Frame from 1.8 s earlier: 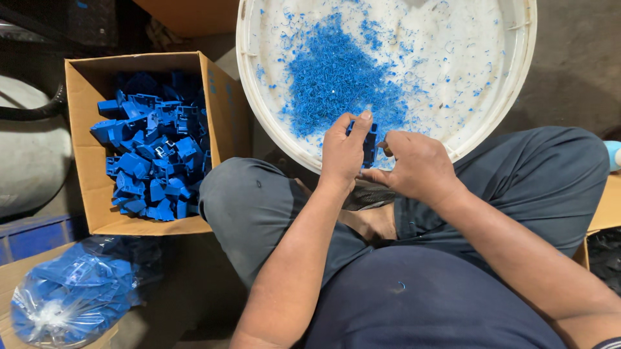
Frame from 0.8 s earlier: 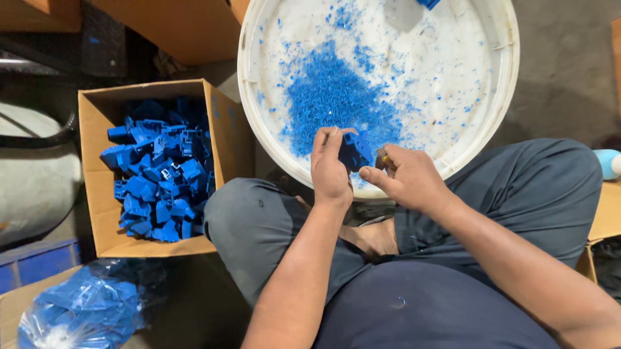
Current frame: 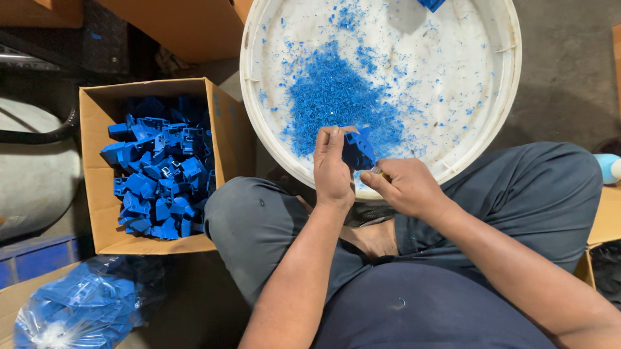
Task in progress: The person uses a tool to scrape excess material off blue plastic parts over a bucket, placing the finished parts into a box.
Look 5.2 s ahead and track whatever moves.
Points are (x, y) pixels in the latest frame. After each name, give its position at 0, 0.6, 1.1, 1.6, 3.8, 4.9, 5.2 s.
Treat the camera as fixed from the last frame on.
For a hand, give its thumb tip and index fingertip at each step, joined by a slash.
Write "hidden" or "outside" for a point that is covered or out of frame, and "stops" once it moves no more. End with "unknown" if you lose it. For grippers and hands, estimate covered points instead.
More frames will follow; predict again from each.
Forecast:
blue plastic part: (358, 151) (360, 154) (359, 155) (361, 156) (347, 148) (337, 167) (336, 165)
yellow utility knife: (376, 170) (385, 158) (385, 160) (389, 159) (397, 192) (358, 184) (357, 177)
left hand: (335, 130)/(343, 137) (356, 128)/(352, 141) (359, 128)/(352, 143) (362, 129)/(353, 145) (335, 140)/(336, 142) (327, 153)/(324, 158) (324, 151)/(321, 156)
right hand: (363, 176)/(379, 179) (364, 176)/(387, 160) (366, 176)/(387, 161) (368, 179)/(386, 160) (394, 180)/(381, 167) (368, 195)/(354, 176) (371, 193)/(356, 171)

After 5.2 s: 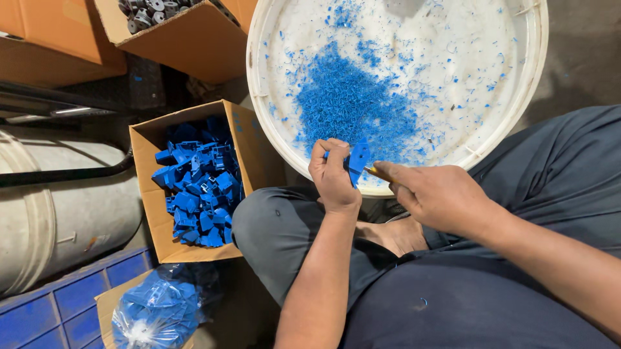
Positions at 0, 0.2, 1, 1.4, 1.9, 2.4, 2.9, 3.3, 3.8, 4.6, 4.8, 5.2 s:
blue plastic part: (356, 161) (357, 158) (364, 157) (362, 156) (365, 156) (364, 156) (371, 161) (366, 159) (366, 157) (367, 158) stops
yellow utility knife: (376, 173) (380, 162) (383, 175) (379, 167) (382, 167) (399, 165) (392, 168) (394, 171) (392, 170) (386, 171) (385, 172) (385, 179)
left hand: (342, 149)/(340, 155) (343, 146)/(342, 153) (350, 143)/(348, 151) (348, 139)/(346, 153) (349, 141)/(346, 155) (349, 141)/(346, 154) (359, 144)/(354, 156) (353, 143)/(349, 156) (354, 143)/(351, 146) (359, 139)/(355, 152) (361, 143)/(356, 152) (361, 147)/(358, 155)
right hand: (393, 187)/(375, 165) (399, 178)/(386, 157) (399, 187)/(384, 169) (399, 184)/(382, 165) (396, 179)/(382, 160) (406, 177)/(395, 159) (403, 178)/(395, 165) (409, 178)/(399, 167) (405, 183)/(396, 169) (410, 184)/(392, 165) (406, 185)/(387, 168) (405, 192)/(384, 173)

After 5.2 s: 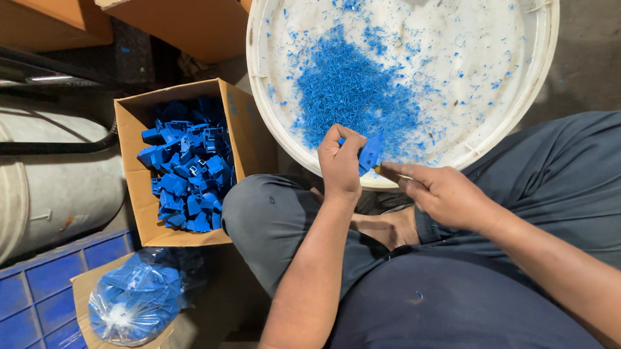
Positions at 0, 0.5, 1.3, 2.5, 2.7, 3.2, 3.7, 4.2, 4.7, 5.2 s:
blue plastic part: (368, 153) (366, 154) (364, 164) (386, 188) (388, 188) (389, 188) (389, 187) (386, 183) (384, 182) (378, 175)
yellow utility knife: (382, 171) (386, 165) (419, 156) (411, 195) (411, 196) (411, 195) (408, 194) (406, 188) (402, 183) (413, 174)
left hand: (360, 137)/(356, 144) (359, 140)/(353, 145) (356, 148)/(352, 159) (403, 215)/(396, 175) (404, 214)/(398, 176) (405, 213)/(399, 173) (411, 213)/(401, 175) (409, 208)/(394, 169) (416, 194)/(388, 166) (409, 190)/(383, 163)
right hand: (402, 186)/(382, 165) (409, 181)/(388, 156) (419, 171)/(413, 156) (427, 200)/(419, 188) (425, 201)/(419, 188) (424, 202)/(421, 188) (421, 200)/(418, 184) (417, 196)/(412, 184) (417, 191)/(406, 179) (422, 180)/(413, 178)

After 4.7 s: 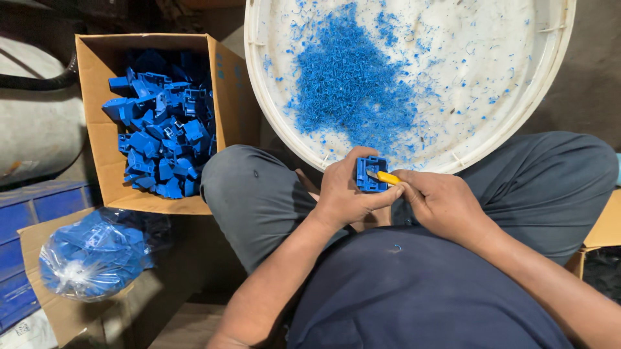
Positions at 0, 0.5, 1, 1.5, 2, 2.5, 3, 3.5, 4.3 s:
yellow utility knife: (388, 177) (399, 170) (396, 183) (396, 182) (396, 176) (398, 179) (396, 180) stops
left hand: (401, 192)/(378, 159) (396, 188)/(374, 155) (389, 197)/(380, 161) (390, 198)/(383, 162) (392, 193)/(380, 159) (384, 192)/(381, 159) (383, 196)/(382, 163) (391, 193)/(377, 159) (398, 195)/(382, 161)
right hand: (402, 188)/(393, 174) (408, 178)/(399, 173) (404, 188)/(402, 180) (404, 187)/(403, 180) (402, 182)/(400, 172) (407, 182)/(406, 178) (405, 182)/(404, 181) (402, 183)/(395, 164) (402, 178)/(403, 184)

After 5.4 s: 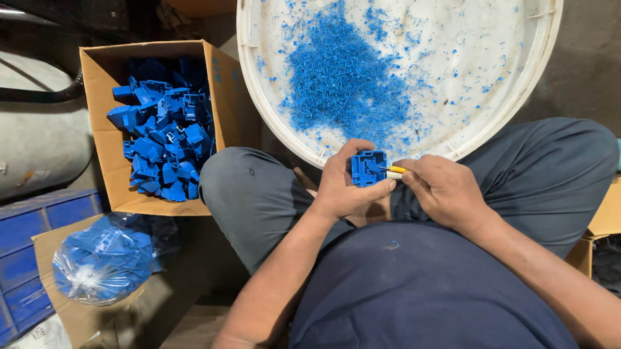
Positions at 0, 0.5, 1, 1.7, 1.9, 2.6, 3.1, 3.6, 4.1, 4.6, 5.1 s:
blue plastic part: (369, 168) (372, 170) (372, 171) (373, 175) (371, 171) (376, 183) (375, 185) (370, 178) stops
yellow utility knife: (397, 170) (395, 172) (395, 171) (391, 181) (397, 176) (397, 188) (393, 189) (390, 181) (393, 188) stops
left hand: (392, 185)/(377, 153) (393, 188)/(381, 156) (393, 188)/(381, 156) (385, 196)/(383, 161) (388, 191)/(381, 159) (388, 207)/(386, 171) (387, 205)/(387, 171) (388, 195)/(381, 163) (385, 204)/(385, 171) stops
right hand: (402, 175)/(399, 163) (400, 179)/(398, 165) (398, 178)/(395, 164) (399, 185)/(392, 181) (405, 180)/(397, 170) (403, 195)/(402, 178) (399, 198)/(399, 180) (398, 189)/(397, 175) (398, 197)/(400, 181) stops

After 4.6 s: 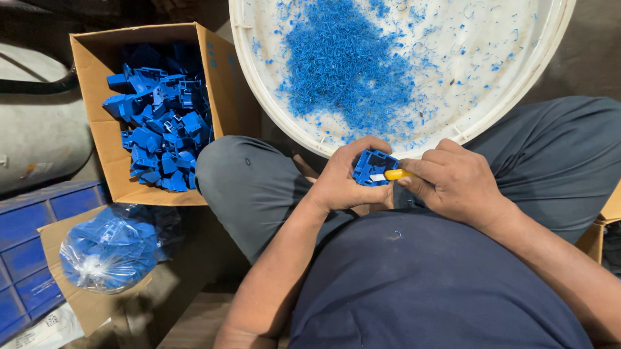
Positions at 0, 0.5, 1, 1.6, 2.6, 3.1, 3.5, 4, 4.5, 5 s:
left hand: (388, 190)/(389, 157) (388, 187)/(386, 155) (386, 185)/(383, 153) (387, 189)/(385, 156) (387, 184)/(382, 152) (394, 182)/(380, 146) (400, 182)/(380, 143) (397, 186)/(383, 148) (398, 188)/(383, 150) (392, 189)/(384, 151)
right hand: (400, 182)/(402, 166) (401, 182)/(401, 165) (402, 172)/(402, 169) (399, 183)/(405, 174) (399, 177)/(398, 169) (404, 169)/(402, 163) (403, 170)/(402, 162) (401, 173)/(402, 169) (402, 171)/(405, 165) (401, 179)/(404, 172)

